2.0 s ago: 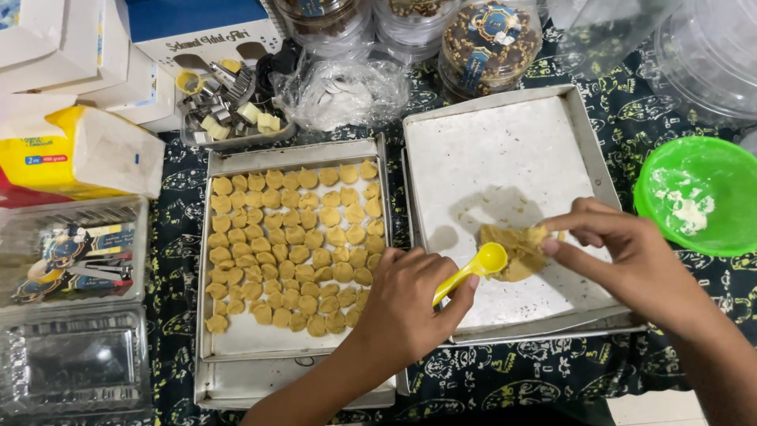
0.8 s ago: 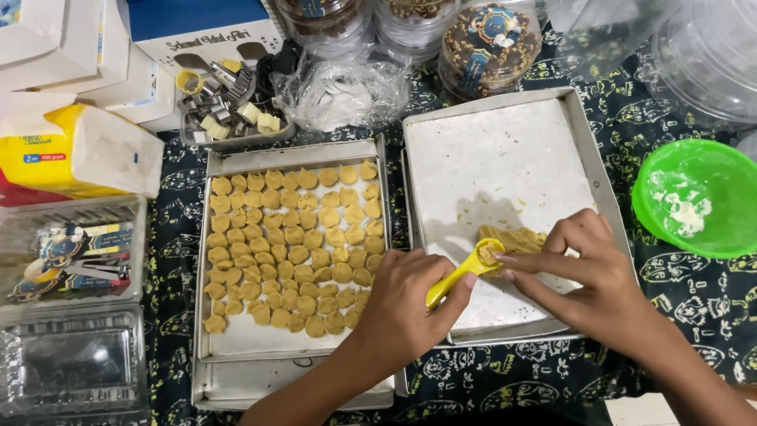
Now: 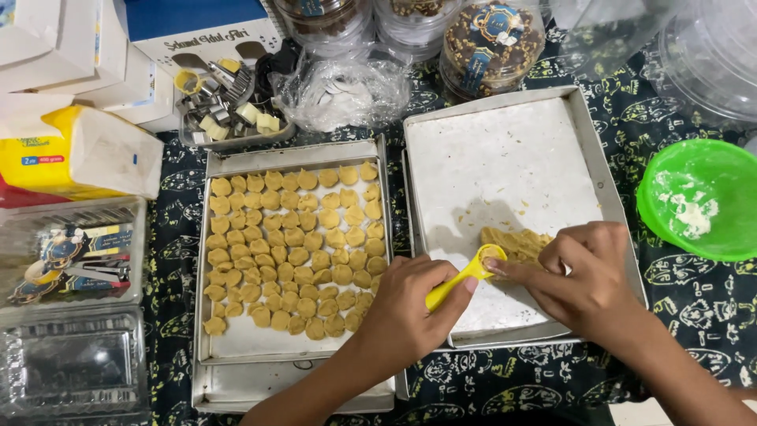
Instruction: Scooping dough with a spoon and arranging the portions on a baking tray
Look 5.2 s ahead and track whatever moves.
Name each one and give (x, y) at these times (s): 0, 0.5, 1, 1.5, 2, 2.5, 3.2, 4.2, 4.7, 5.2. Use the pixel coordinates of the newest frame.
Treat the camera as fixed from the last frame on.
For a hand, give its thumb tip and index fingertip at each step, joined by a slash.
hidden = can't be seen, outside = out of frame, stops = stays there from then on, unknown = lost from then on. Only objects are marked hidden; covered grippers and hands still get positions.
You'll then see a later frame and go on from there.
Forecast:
left hand: (474, 283)/(456, 305) (476, 284)/(455, 305) (474, 281)/(449, 307) (475, 285)/(454, 308) (475, 285)/(456, 306) (475, 288)/(455, 308) (473, 286)/(449, 309) (467, 276)/(439, 304) stops
right hand: (517, 269)/(498, 262) (518, 265)/(493, 258) (511, 268)/(523, 244) (520, 272)/(519, 264) (511, 271)/(523, 239) (519, 264)/(507, 258) (523, 269)/(510, 268) (691, 222)/(706, 198) (679, 217)/(691, 206) (661, 194)/(664, 191)

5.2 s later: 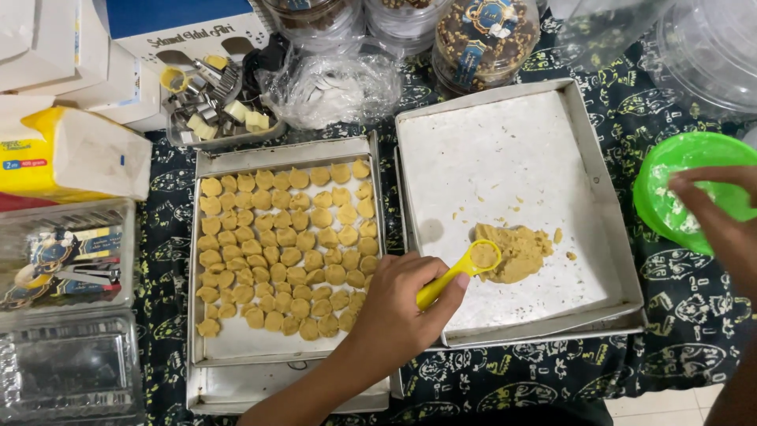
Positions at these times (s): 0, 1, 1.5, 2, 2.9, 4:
left hand: (465, 281)/(439, 304) (469, 283)/(449, 304) (467, 283)/(448, 303) (466, 282)/(443, 303) (470, 285)/(449, 305) (472, 288)/(456, 307)
right hand: (661, 188)/(664, 185) (496, 262)/(495, 250) (500, 259)/(497, 242) (528, 273)/(521, 234) (531, 272)/(528, 253) (508, 278)/(507, 261)

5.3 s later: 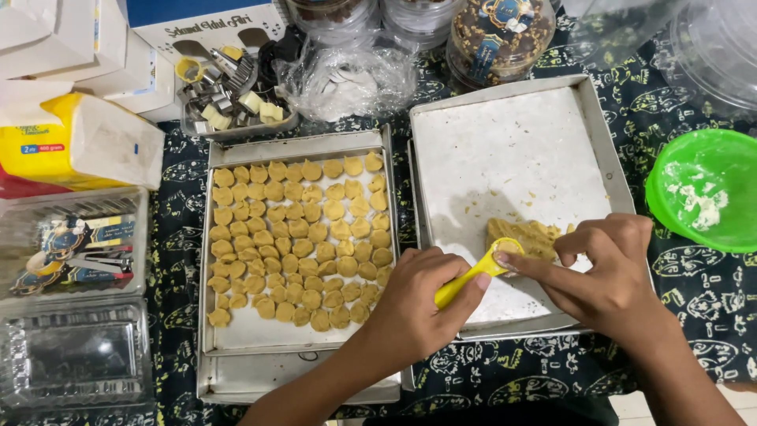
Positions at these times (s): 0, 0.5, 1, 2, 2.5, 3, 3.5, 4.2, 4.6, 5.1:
yellow plastic measuring spoon: (480, 269) (481, 269) (479, 264) (477, 265) (478, 268) (478, 267) (478, 266) (478, 267) (476, 264) (499, 290)
small round dough portion: (506, 253) (507, 254) (505, 247) (505, 249) (504, 251) (504, 251) (504, 250) (502, 251) (508, 255) (386, 247)
left hand: (487, 282)/(466, 303) (487, 284)/(464, 303) (484, 278)/(461, 298) (484, 278)/(462, 299) (485, 281)/(462, 302) (484, 280)/(463, 299) (484, 282)/(467, 299) (485, 276)/(467, 288) (479, 273)/(463, 279) (497, 294)/(474, 295)
right hand: (526, 263)/(509, 258) (526, 260)/(514, 246) (523, 254)/(505, 244) (521, 256)/(520, 241) (519, 258)/(507, 248) (516, 263)/(515, 243) (513, 265)/(516, 241) (507, 271)/(500, 244) (511, 271)/(497, 258) (408, 246)/(385, 247)

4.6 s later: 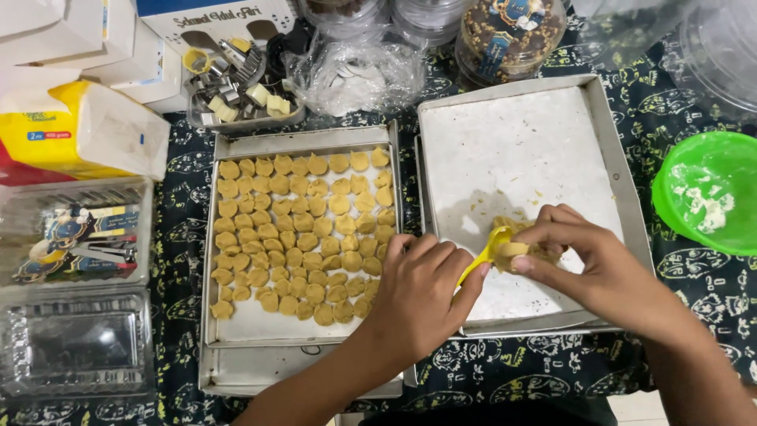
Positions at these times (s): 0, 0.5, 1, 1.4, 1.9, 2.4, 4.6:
yellow plastic measuring spoon: (481, 259) (504, 285) (503, 285) (501, 285) (500, 287) (503, 288) (485, 261)
small round dough portion: (513, 251) (391, 241) (243, 307) (226, 311) (236, 311) stops
left hand: (485, 268)/(468, 274) (502, 289)/(479, 290) (498, 295)/(492, 272) (500, 293)/(484, 280) (501, 294)/(483, 285) (501, 294)/(483, 288) (477, 275)/(467, 290)
right hand: (516, 267)/(502, 254) (416, 239)/(392, 239) (246, 298)/(256, 304) (236, 302)/(247, 309) (252, 289)/(233, 302) (263, 278)/(231, 288) (668, 222)/(657, 197)

